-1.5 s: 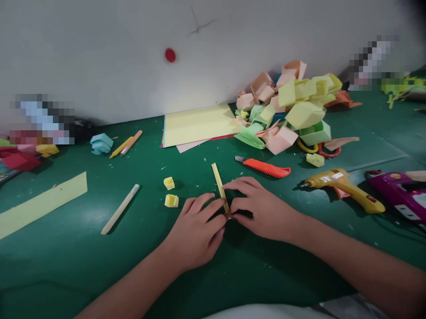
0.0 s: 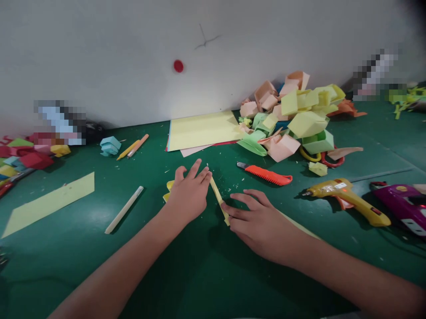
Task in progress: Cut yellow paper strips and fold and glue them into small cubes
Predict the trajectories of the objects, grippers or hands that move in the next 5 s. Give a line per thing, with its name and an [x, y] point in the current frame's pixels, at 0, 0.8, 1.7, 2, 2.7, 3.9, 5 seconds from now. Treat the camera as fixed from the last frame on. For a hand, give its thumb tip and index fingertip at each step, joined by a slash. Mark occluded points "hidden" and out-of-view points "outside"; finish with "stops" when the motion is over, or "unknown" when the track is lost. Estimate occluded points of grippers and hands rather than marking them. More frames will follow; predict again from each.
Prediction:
narrow folded yellow paper strip: [219, 198] [219, 193] [217, 244] [217, 242] [211, 243] [207, 245] [229, 213]
left hand: [200, 189]/[212, 175] [220, 224]/[224, 206] [234, 210]/[233, 211] [227, 207]/[230, 208] [222, 208]/[219, 214] [220, 215]/[218, 214] [223, 219]/[225, 219]
right hand: [236, 227]/[233, 228] [231, 219]/[228, 219] [240, 209]/[237, 210] [238, 206]/[234, 207] [231, 209]/[233, 215] [228, 213]/[226, 208] [231, 212]/[230, 210]

